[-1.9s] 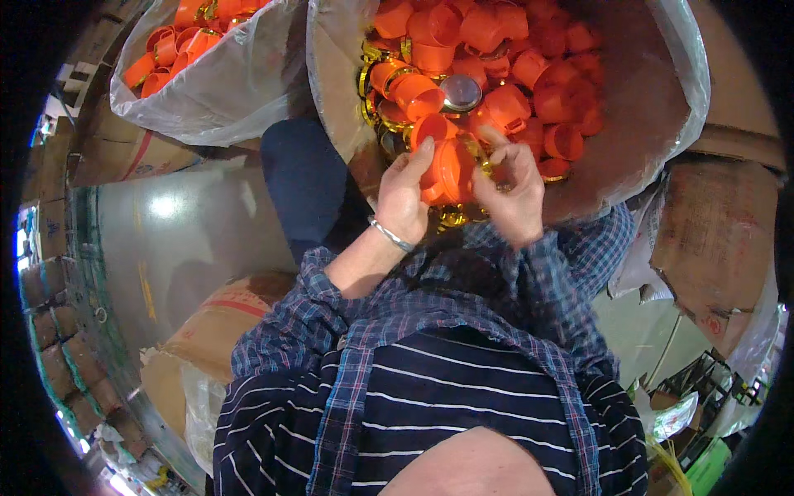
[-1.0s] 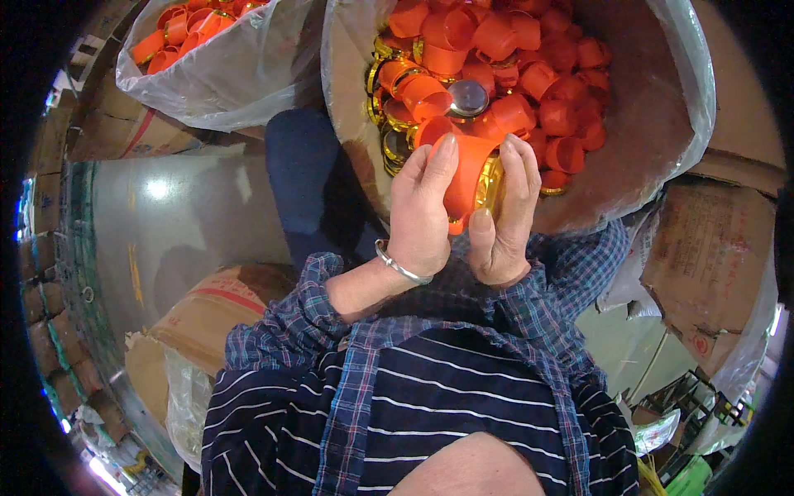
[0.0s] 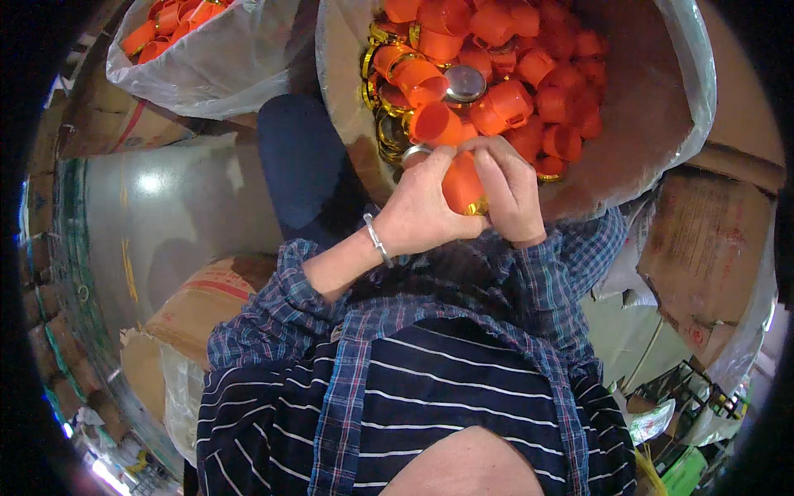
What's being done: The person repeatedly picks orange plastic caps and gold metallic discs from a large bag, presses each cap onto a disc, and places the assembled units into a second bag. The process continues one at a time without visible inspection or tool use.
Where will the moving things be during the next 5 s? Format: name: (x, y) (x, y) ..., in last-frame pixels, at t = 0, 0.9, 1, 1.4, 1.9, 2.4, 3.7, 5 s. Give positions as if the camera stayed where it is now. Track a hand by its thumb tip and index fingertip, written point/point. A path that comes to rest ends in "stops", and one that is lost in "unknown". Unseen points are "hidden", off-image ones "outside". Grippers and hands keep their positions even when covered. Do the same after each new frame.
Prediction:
orange plastic cup: (460, 184) (436, 196) (429, 183) (428, 180) outside hidden hidden hidden
gold metallic disc: (478, 202) (453, 194) (443, 180) (447, 181) hidden hidden hidden hidden
orange plastic cup: (435, 124) (435, 124) (435, 124) (435, 124) (435, 124) (424, 135) (468, 154) (462, 169)
gold metallic disc: (464, 83) (464, 83) (464, 83) (464, 83) (464, 83) hidden (500, 161) (487, 174)
left hand: (482, 219)/(464, 157) (426, 147)/(447, 152) (409, 147)/(427, 145) (415, 144)/(435, 147) (351, 40)/outside (413, 114)/(423, 119) (456, 138)/(460, 144) (469, 152)/(475, 156)
right hand: (483, 157)/(469, 151) (438, 198)/(452, 156) (438, 178)/(456, 140) (431, 180)/(454, 141) (442, 158)/(443, 140) (470, 78)/(482, 68) (482, 152)/(489, 129) (511, 146)/(482, 140)

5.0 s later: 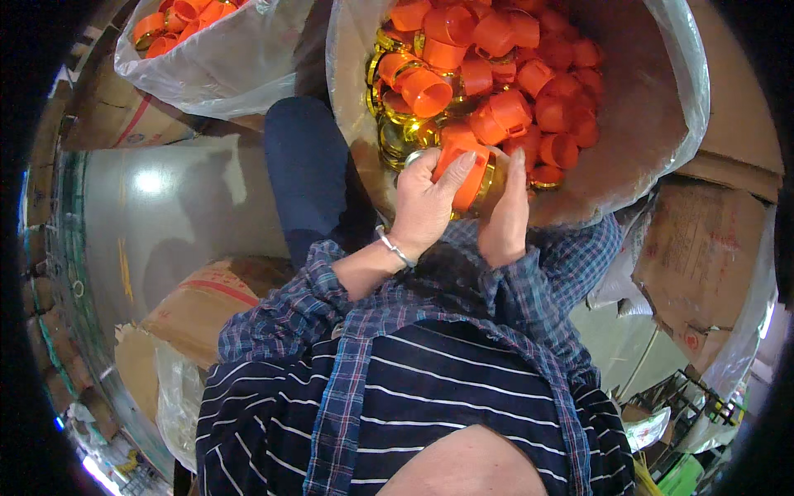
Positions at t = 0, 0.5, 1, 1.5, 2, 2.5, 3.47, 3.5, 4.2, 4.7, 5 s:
orange plastic cup: (463, 175) (460, 163) (466, 176) (469, 178) (449, 198) (316, 74) hidden hidden hidden hidden hidden
gold metallic disc: (488, 180) (481, 166) (487, 194) (491, 194) (472, 192) (355, 68) hidden hidden hidden hidden hidden
orange plastic cup: (427, 93) (427, 93) (427, 93) (427, 93) (427, 93) (427, 93) (417, 107) (415, 113) (442, 168) (452, 168) (460, 162)
gold metallic disc: (414, 160) (414, 160) (414, 160) (414, 160) (414, 160) (414, 160) (441, 170) (442, 171) (482, 177) (489, 172) (501, 167)
left hand: (471, 158)/(476, 162) (445, 131)/(462, 138) (482, 217)/(458, 155) (494, 216)/(473, 168) (427, 170)/(448, 169) (304, 70)/(312, 59) (425, 103)/(426, 99) (420, 103)/(425, 98) (429, 141)/(450, 134) (442, 153)/(457, 147) (451, 144)/(464, 148)
right hand: (511, 154)/(483, 148) (488, 141)/(474, 136) (515, 140)/(490, 129) (512, 143)/(485, 140) (456, 181)/(468, 160) (464, 163)/(472, 146) (447, 185)/(449, 168) (445, 187)/(447, 169) (486, 162)/(484, 134) (474, 173)/(489, 134) (481, 158)/(489, 141)

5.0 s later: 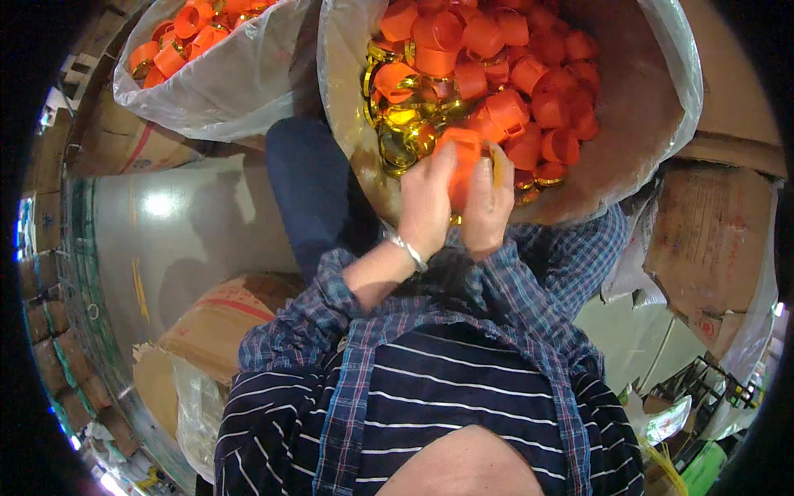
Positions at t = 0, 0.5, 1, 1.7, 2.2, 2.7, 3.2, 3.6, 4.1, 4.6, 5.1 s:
orange plastic cup: (458, 167) (455, 161) (433, 174) (453, 162) hidden hidden hidden hidden hidden hidden hidden
gold metallic disc: (494, 170) (482, 163) (461, 167) (418, 170) hidden hidden hidden hidden hidden hidden hidden
orange plastic cup: (505, 112) (505, 112) (505, 112) (505, 112) (505, 112) (514, 109) (506, 112) (518, 106) (512, 176) (471, 184) (474, 177)
gold metallic disc: hidden hidden hidden hidden (440, 178) (471, 197) (516, 170) (528, 177) (554, 179) (509, 185) (503, 181)
left hand: (447, 150)/(461, 153) (435, 133)/(461, 145) (419, 145)/(441, 139) (401, 147)/(432, 134) (345, 41)/(356, 27) (519, 137)/(502, 92) (501, 124)/(492, 97) (528, 116)/(511, 92) (481, 129)/(498, 115) (452, 139)/(465, 124) (444, 132)/(459, 120)
right hand: (478, 161)/(485, 144) (468, 156)/(486, 133) (445, 173)/(474, 137) (474, 169)/(455, 163) (449, 177)/(465, 175) (480, 191)/(486, 189) (535, 174)/(531, 177) (545, 176)/(543, 180) (528, 191)/(563, 170) (512, 181)/(526, 165) (498, 204)/(522, 142)

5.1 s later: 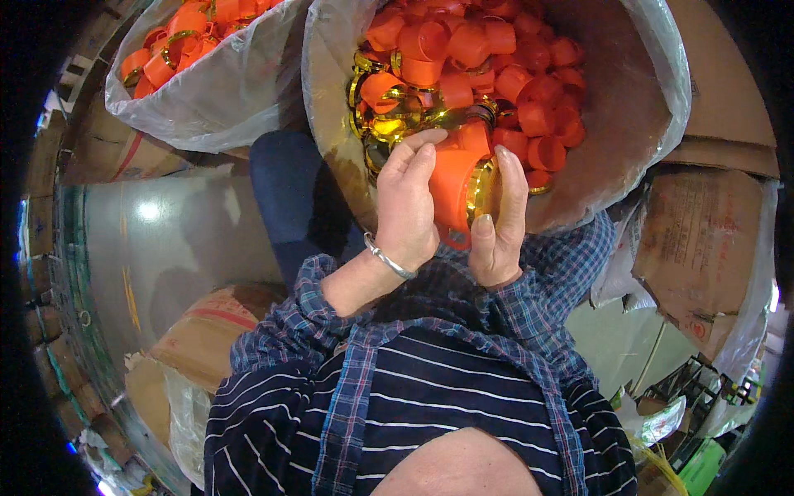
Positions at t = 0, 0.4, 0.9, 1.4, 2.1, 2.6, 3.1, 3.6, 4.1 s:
orange plastic cup: (453, 191) (466, 187) (467, 192) (486, 204) (477, 205) (473, 189) (450, 196) (465, 181) (435, 175)
gold metallic disc: (484, 193) (492, 186) (481, 213) (509, 221) (495, 224) (482, 206) (471, 189) (469, 180) (467, 170)
left hand: (425, 144)/(441, 132) (446, 157)/(460, 143) (484, 238)/(454, 168) (500, 246)/(476, 178) (498, 235)/(480, 191) (475, 178)/(483, 181) (439, 160)/(463, 168) (467, 168)/(476, 175) (409, 147)/(438, 146)
right hand: (478, 216)/(504, 153) (480, 207)/(496, 154) (506, 164)/(483, 158) (516, 165)/(485, 166) (508, 168)/(482, 172) (506, 174)/(488, 166) (476, 185)/(476, 159) (489, 173)/(484, 159) (439, 168)/(465, 145)

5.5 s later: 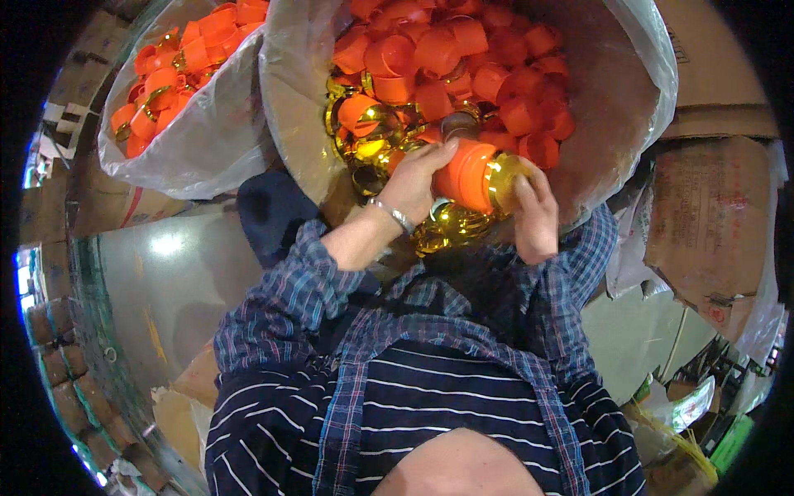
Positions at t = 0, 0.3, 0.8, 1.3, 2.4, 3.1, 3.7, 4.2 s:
orange plastic cup: (466, 174) (449, 203) (455, 213) (473, 194) (371, 167) hidden hidden hidden
gold metallic disc: (505, 182) (476, 208) (481, 220) hidden hidden hidden hidden hidden
orange plastic cup: (393, 87) (393, 87) (393, 87) (393, 87) (393, 87) (393, 87) (396, 83) (422, 129)
gold metallic disc: hidden hidden hidden hidden hidden hidden (466, 169) (491, 177)
left hand: (449, 138)/(465, 143) (432, 172)/(449, 163) (440, 190)/(453, 182) (476, 220)/(465, 227) (355, 145)/(358, 138) (442, 121)/(432, 96) (386, 83)/(381, 80) (424, 140)/(417, 133)
right hand: (524, 179)/(517, 159) (482, 206)/(479, 165) (458, 227)/(484, 172) (513, 175)/(490, 162) (430, 209)/(440, 173) (460, 161)/(461, 151) (476, 166)/(481, 162) (500, 173)/(507, 168)

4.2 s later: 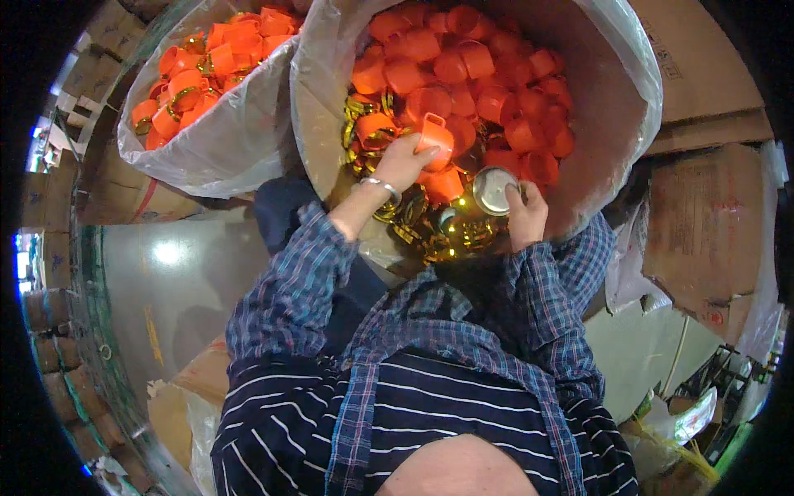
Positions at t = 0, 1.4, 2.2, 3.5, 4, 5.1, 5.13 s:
orange plastic cup: (433, 144) (453, 213) (419, 227) hidden hidden hidden hidden
gold metallic disc: (495, 191) hidden (437, 222) hidden hidden hidden hidden
orange plastic cup: (443, 185) (443, 185) (443, 185) (428, 195) (442, 206) (439, 226) (445, 216)
gold metallic disc: hidden hidden hidden (457, 195) (475, 200) (462, 235) (470, 223)
left hand: (434, 154)/(428, 149) (463, 242)/(457, 223) (407, 197)/(425, 202) (416, 168)/(434, 163) (433, 206)/(444, 197) (447, 206)/(450, 198) (455, 224)/(448, 199)
right hand: (503, 186)/(510, 183) (487, 187)/(461, 185) (426, 222)/(439, 196) (440, 210)/(465, 185) (464, 211)/(468, 172) (461, 190)/(448, 188) (464, 189)/(451, 188)

